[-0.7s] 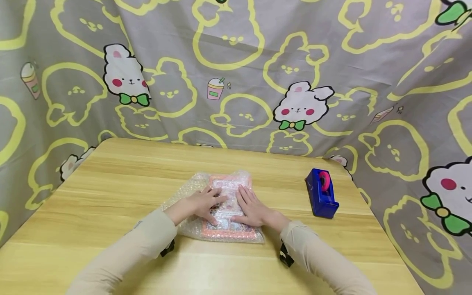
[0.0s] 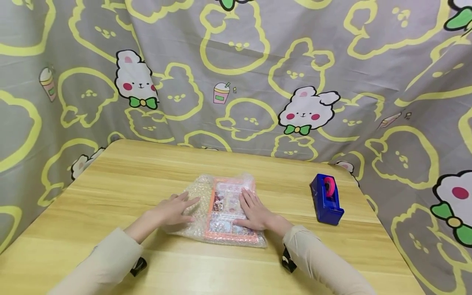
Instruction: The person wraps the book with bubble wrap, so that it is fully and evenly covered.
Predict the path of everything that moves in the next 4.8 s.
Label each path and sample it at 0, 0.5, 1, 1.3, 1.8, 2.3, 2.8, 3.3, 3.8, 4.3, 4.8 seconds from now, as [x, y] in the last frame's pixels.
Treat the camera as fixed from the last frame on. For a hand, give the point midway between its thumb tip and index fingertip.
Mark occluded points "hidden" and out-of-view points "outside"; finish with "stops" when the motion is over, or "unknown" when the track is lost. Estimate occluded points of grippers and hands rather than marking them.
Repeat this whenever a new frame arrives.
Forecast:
bubble wrap sheet: [219, 211] [218, 211] [218, 210] [221, 210] [233, 211] stops
left hand: [197, 210] [181, 203] [182, 199] [195, 193] [211, 190] [229, 213] [234, 219] stops

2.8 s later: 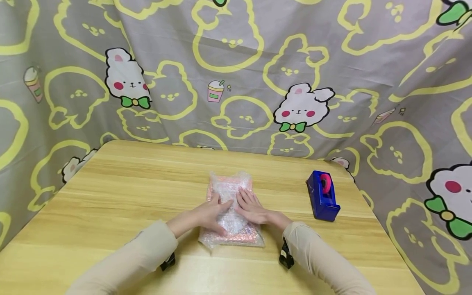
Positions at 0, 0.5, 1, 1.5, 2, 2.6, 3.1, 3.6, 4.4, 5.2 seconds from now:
strip of clear tape: hidden hidden hidden hidden hidden [331, 196] [331, 196] [335, 199] [333, 211] [334, 205]
right hand: [237, 201] [236, 205] [237, 207] [248, 199] [319, 203] [336, 202] [336, 202] [338, 203] [334, 217] [338, 208]

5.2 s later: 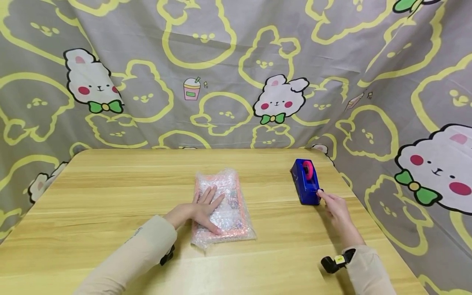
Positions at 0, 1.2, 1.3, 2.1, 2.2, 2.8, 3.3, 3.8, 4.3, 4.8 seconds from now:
strip of clear tape: [317, 191] [317, 192] [317, 192] [317, 191] [317, 191] [317, 191] [315, 195] [300, 196] [253, 200] [232, 202]
right hand: [321, 193] [324, 198] [323, 198] [321, 197] [322, 197] [321, 197] [319, 200] [302, 198] [257, 202] [234, 204]

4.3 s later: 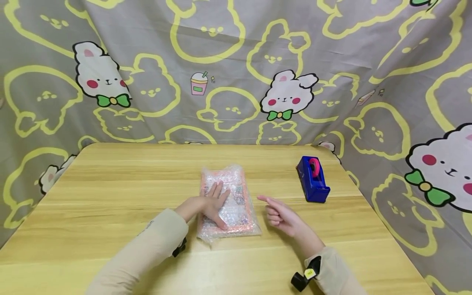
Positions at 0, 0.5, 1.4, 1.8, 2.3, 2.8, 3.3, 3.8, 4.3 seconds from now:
strip of clear tape: [260, 197] [238, 199] [239, 201] [239, 200] [239, 200] [238, 201] [237, 201] [238, 200] hidden
right hand: [263, 199] [241, 201] [238, 210] [239, 209] [239, 205] [236, 206] [236, 207] [237, 209] [244, 206]

